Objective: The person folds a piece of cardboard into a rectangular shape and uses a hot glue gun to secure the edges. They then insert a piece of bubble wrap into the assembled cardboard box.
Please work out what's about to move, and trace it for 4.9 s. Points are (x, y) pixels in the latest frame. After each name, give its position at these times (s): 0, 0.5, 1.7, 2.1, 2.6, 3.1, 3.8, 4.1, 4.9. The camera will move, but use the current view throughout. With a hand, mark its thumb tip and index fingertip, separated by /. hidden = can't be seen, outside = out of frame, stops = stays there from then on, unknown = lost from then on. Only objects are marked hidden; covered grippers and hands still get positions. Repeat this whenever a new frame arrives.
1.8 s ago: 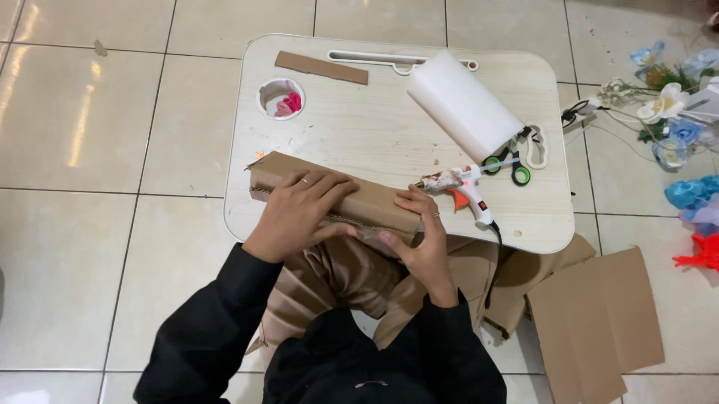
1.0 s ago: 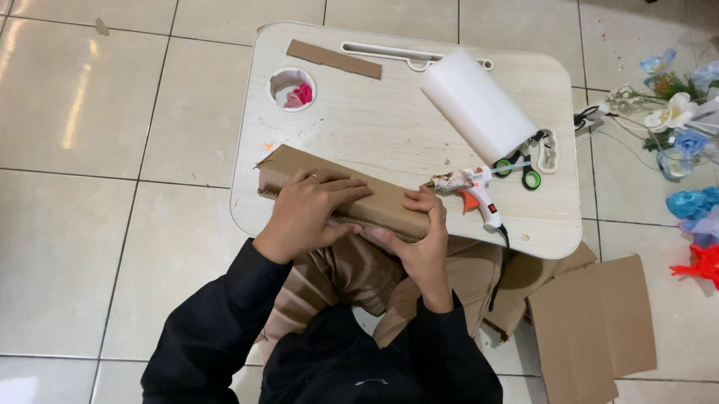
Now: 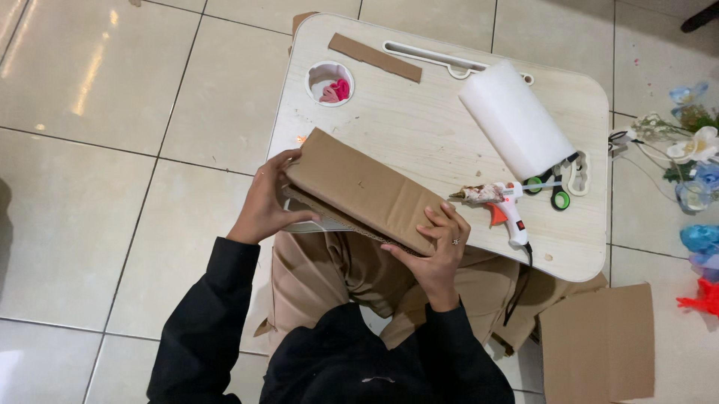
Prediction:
folded cardboard box with white padding: (366, 192) (367, 192) (365, 185) (367, 185) (366, 186) (371, 181) stops
left hand: (322, 230)/(297, 157) (316, 224)/(296, 161) (328, 211)/(286, 150) (339, 228)/(295, 148) (342, 221)/(303, 154) (345, 217)/(304, 154) (345, 217)/(303, 155) (345, 214)/(304, 153) (383, 234)/(391, 191)
right hand: (386, 252)/(422, 238) (386, 247)/(409, 225) (377, 230)/(380, 186) (378, 231)/(380, 186) (376, 231)/(377, 188) (355, 217)/(374, 176) (372, 227)/(377, 181) (412, 237)/(402, 188) (421, 234)/(408, 189)

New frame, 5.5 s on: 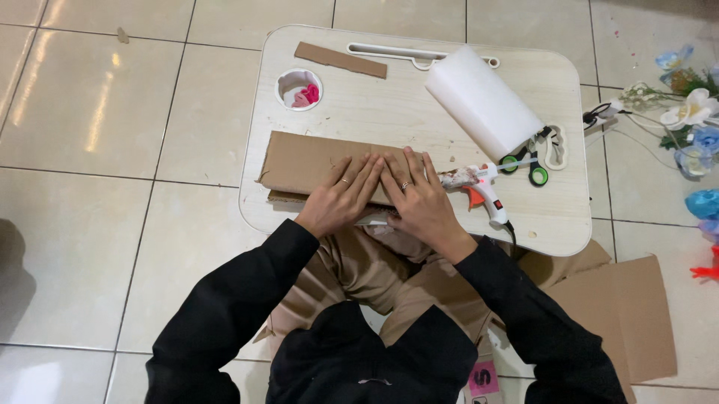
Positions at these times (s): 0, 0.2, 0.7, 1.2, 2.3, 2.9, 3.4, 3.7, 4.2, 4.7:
folded cardboard box with white padding: (343, 174) (343, 173) (342, 174) (346, 172) (341, 162) (336, 158) (327, 166) (320, 181) (328, 184) (336, 179)
left hand: (380, 206)/(384, 170) (383, 208)/(385, 169) (380, 205)/(387, 173) (384, 206)/(390, 170) (320, 200)/(354, 151) (296, 190)/(321, 149) (292, 190)/(291, 145) (281, 192)/(267, 151) (278, 173)/(279, 178) (285, 160)/(288, 171)
right hand: (394, 220)/(380, 173) (393, 208)/(381, 171) (396, 209)/(381, 177) (406, 207)/(385, 176) (368, 202)/(365, 156) (360, 198)/(363, 156) (365, 200)/(367, 159) (359, 218)/(367, 182) (363, 227)/(372, 189) (367, 219)/(384, 180)

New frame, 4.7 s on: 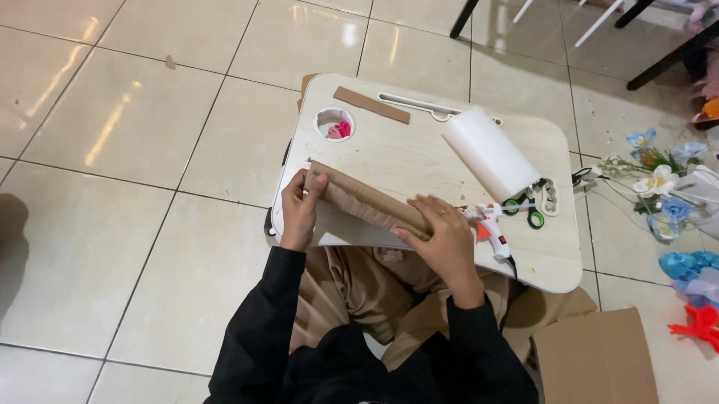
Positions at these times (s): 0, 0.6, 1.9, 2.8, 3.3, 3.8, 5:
folded cardboard box with white padding: (368, 202) (375, 210) (377, 206) (378, 205) (380, 207) (378, 213) (373, 199)
left hand: (326, 182)/(325, 191) (319, 193)/(317, 201) (334, 201)/(320, 193) (338, 202)/(319, 192) (343, 201)/(296, 179) (391, 251)/(386, 195) (380, 233)/(400, 184)
right hand: (394, 239)/(410, 207) (414, 244)/(451, 238) (412, 223)/(422, 217) (415, 221)/(423, 215) (409, 248)/(442, 206) (401, 262)/(425, 229) (401, 238)/(404, 183)

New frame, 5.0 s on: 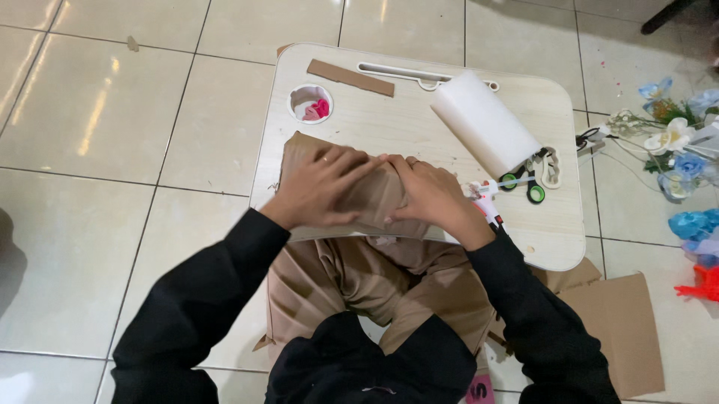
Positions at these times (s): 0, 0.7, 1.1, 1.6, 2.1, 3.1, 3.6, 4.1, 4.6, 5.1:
folded cardboard box with white padding: (355, 189) (352, 189) (345, 191) (337, 191) (339, 179) (351, 186) (350, 188) (353, 183) (360, 193) (361, 191)
left hand: (365, 224)/(384, 170) (330, 208)/(350, 153) (328, 204)/(322, 128) (287, 160)/(277, 154) (286, 150)/(279, 143) (344, 154)/(326, 164) (335, 161)/(323, 171) (347, 153)/(328, 177) (338, 161)/(323, 167) (345, 158)/(327, 170)
right hand: (388, 228)/(389, 167) (386, 221)/(378, 175) (383, 223)/(377, 183) (377, 228)/(384, 191) (369, 216)/(385, 186) (377, 173)/(388, 194) (392, 164)/(396, 201) (396, 166)/(397, 200) (425, 144)/(410, 145) (397, 161)/(397, 172)

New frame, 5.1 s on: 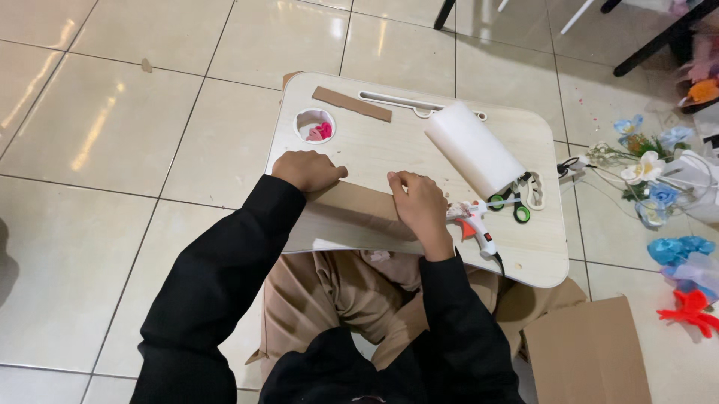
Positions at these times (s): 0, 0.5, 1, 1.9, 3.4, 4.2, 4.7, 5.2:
folded cardboard box with white padding: (359, 206) (359, 208) (359, 208) (365, 210) (380, 215) (362, 199) (342, 192) (348, 196)
white hot glue gun: (474, 218) (474, 218) (474, 218) (474, 218) (474, 218) (474, 218) (470, 215) (461, 225)
left hand: (345, 176)/(327, 186) (346, 177)/(324, 185) (348, 178)/(329, 186) (348, 184)/(338, 186) (376, 259)/(372, 201) (338, 230)/(304, 175) (309, 226)/(258, 210) (322, 228)/(279, 194)
right hand: (393, 179)/(393, 190) (401, 168)/(402, 172) (425, 211)/(423, 190) (402, 248)/(414, 201) (387, 242)/(423, 200) (393, 218)/(405, 178) (455, 236)/(486, 231) (436, 244)/(470, 231)

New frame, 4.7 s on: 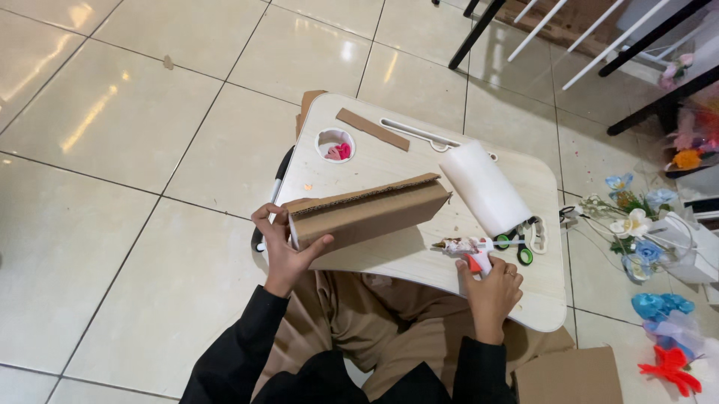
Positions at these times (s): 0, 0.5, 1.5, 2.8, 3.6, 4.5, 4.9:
folded cardboard box with white padding: (366, 213) (373, 218) (387, 222) (396, 226) (396, 230) stops
white hot glue gun: (479, 249) (478, 260) (426, 234) (462, 222) (499, 213) (504, 212) (505, 216)
left hand: (330, 243)/(282, 221) (344, 246)/(305, 208) (373, 258)/(336, 218) (382, 264)/(349, 228) (375, 267)/(343, 232) (374, 270)/(344, 237) (374, 272)/(343, 239)
right hand: (462, 268)/(492, 266) (452, 275)/(484, 266) (419, 269)/(435, 257) (461, 257)/(473, 246) (494, 245)/(504, 239) (494, 245)/(502, 236) (493, 249)/(502, 244)

